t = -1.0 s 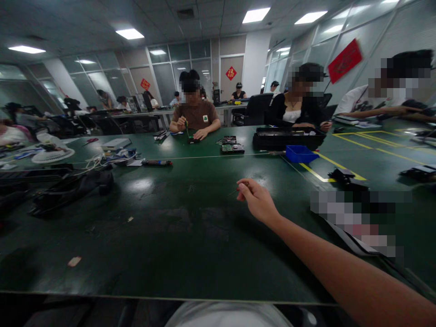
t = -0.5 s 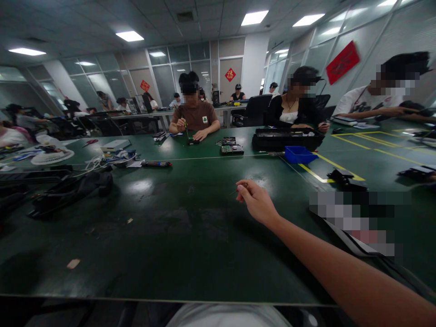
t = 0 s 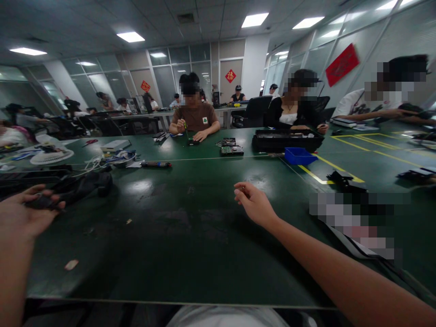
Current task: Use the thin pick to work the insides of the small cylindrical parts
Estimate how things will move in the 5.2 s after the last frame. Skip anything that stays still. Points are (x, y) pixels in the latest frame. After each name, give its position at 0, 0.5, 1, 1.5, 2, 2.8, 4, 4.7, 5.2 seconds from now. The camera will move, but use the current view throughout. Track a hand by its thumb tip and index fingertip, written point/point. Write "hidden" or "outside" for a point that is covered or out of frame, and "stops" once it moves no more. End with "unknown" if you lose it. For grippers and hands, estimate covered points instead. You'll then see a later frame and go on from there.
black cylindrical part with silver rim: hidden (176, 182) (219, 197) stops
right hand: (236, 192)/(234, 188) (237, 191)/(233, 187) (230, 196)/(234, 197) (243, 186)/(242, 181) (240, 188)/(239, 186) (237, 188)/(235, 192) (241, 187)/(237, 188) (247, 179)/(245, 183) (243, 183)/(241, 185)

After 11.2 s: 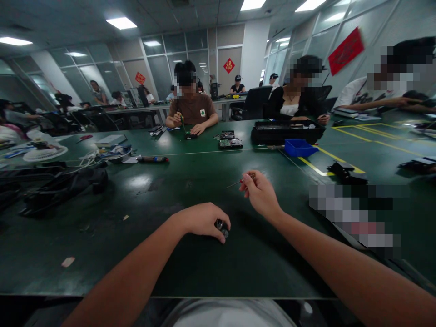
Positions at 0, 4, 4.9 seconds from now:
right hand: (244, 174)/(242, 179) (239, 179)/(237, 178) (232, 186)/(232, 190)

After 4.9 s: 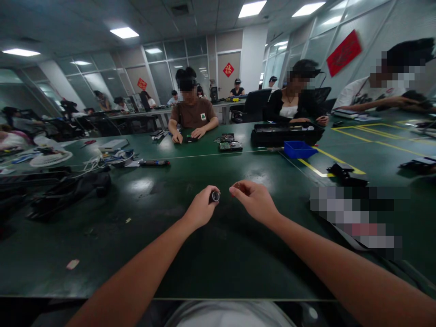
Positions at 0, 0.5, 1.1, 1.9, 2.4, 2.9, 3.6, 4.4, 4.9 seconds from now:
right hand: (231, 188)/(232, 192) (237, 184)/(235, 181) (238, 182)/(236, 180) (235, 187)/(234, 186) (240, 181)/(238, 180) (245, 175)/(242, 179) (239, 178)/(240, 186) (240, 184)/(235, 188) (243, 174)/(241, 182)

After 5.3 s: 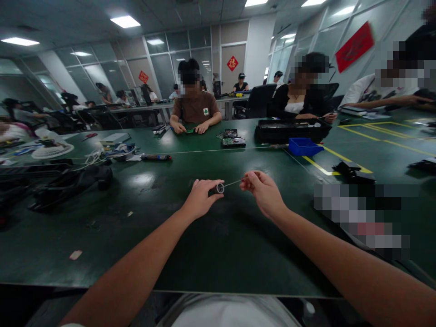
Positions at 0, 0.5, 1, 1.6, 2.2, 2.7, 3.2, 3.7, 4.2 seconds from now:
right hand: (247, 171)/(245, 176) (240, 179)/(244, 186) (242, 178)/(238, 179) (248, 171)/(246, 178) (248, 172)/(245, 176) (241, 178)/(241, 182) (244, 179)/(236, 178) (244, 175)/(242, 177) (251, 170)/(248, 175)

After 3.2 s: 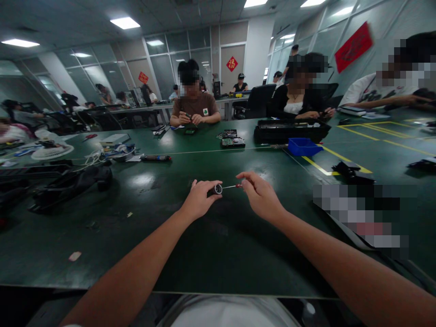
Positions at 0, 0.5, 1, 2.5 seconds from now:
left hand: (220, 196)/(222, 184) (219, 194)/(222, 182) (219, 193)/(220, 182) (221, 190)/(224, 193)
right hand: (243, 179)/(236, 179) (243, 175)/(241, 178) (251, 170)/(247, 175) (243, 176)/(240, 177)

